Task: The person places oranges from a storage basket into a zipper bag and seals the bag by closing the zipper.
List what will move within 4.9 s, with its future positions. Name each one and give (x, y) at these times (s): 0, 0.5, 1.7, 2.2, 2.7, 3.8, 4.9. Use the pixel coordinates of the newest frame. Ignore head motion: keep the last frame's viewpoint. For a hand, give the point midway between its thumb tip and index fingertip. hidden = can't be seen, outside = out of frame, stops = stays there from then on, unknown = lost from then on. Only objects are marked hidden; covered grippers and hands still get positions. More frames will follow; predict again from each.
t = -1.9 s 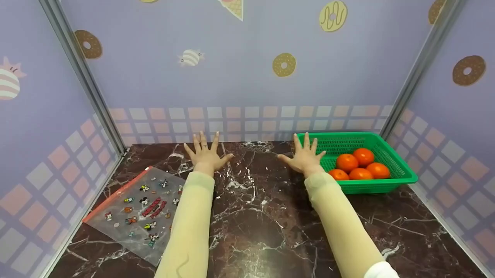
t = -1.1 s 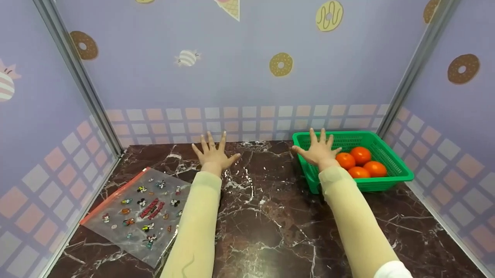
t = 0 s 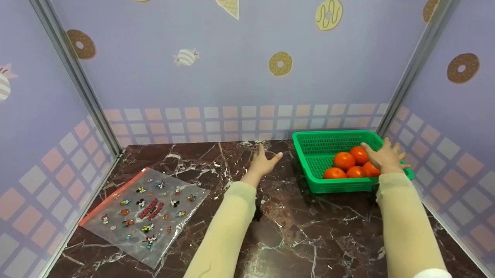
green plastic basket: (351, 161) (351, 161) (343, 163) (334, 166) (316, 171) (276, 179) (267, 182)
orange: (357, 174) (357, 174) (350, 178) (339, 182) (322, 188) (285, 197) (277, 199)
orange: (335, 175) (335, 175) (326, 178) (315, 182) (297, 187) (259, 198) (249, 201)
left hand: (267, 145) (292, 158) (294, 163) (282, 166) (264, 170) (219, 176) (210, 179)
right hand: (372, 138) (404, 151) (391, 165) unknown

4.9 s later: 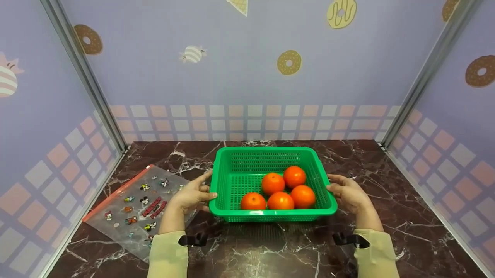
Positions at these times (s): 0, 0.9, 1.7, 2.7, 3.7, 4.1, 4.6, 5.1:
left hand: (213, 180) (188, 176) (171, 191) (173, 204) (175, 197) (173, 198) (192, 191) (199, 194)

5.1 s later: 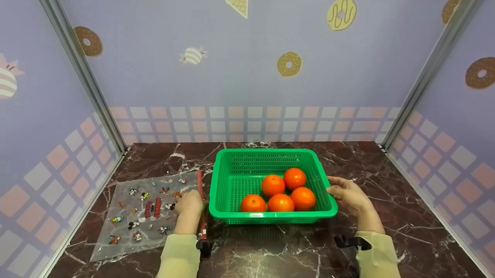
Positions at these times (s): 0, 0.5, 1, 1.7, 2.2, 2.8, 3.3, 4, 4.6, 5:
clear cartoon-print bag with red zipper: (152, 212) (152, 212) (148, 209) (167, 198) (181, 195) (182, 195) (185, 195) (186, 196) (186, 189) (187, 190)
left hand: (199, 196) (193, 197) (182, 187) (191, 171) (204, 172) (206, 175) (209, 175) (207, 172) (171, 161) (173, 162)
right hand: (324, 179) (323, 179) (323, 180) (323, 180) (326, 176) (250, 173) (211, 173) (212, 175) (230, 174) (235, 174)

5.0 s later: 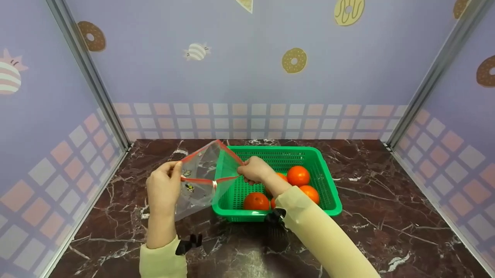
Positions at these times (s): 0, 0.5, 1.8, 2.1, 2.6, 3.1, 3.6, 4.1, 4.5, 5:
clear cartoon-print bag with red zipper: (190, 187) (197, 192) stops
left hand: (177, 159) (195, 157) (200, 157) stops
right hand: (239, 171) (232, 170) (258, 167) (266, 173) (267, 187) (268, 196) (271, 200) (272, 199) (270, 197) (271, 190)

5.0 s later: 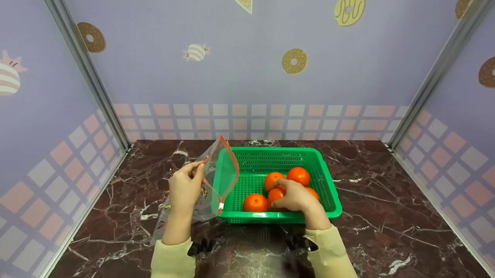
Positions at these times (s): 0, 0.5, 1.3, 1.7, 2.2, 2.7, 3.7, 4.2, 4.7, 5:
orange: (280, 198) (278, 195) (276, 188) (275, 184) (266, 179) (251, 166) (223, 164) (220, 168) (208, 179) (208, 178)
right hand: (270, 192) (269, 188) (267, 177) (267, 173) (260, 168) (245, 154) (215, 153) (212, 157) (221, 155) (227, 163)

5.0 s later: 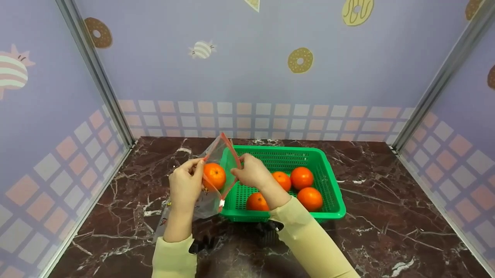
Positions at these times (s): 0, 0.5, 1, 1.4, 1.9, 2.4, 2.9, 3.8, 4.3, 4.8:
orange: (213, 176) (201, 180) (197, 182) (188, 192) (190, 195) stops
orange: (258, 203) (258, 203) (258, 203) (258, 203) (258, 203) (258, 203) (258, 203) (257, 204) (257, 199) (255, 187)
left hand: (201, 156) (187, 153) (180, 152) (183, 151) (191, 153) stops
right hand: (232, 162) (227, 162) (225, 155) (225, 161) (235, 159) (242, 168) (241, 182) (243, 199) (244, 194) (242, 177)

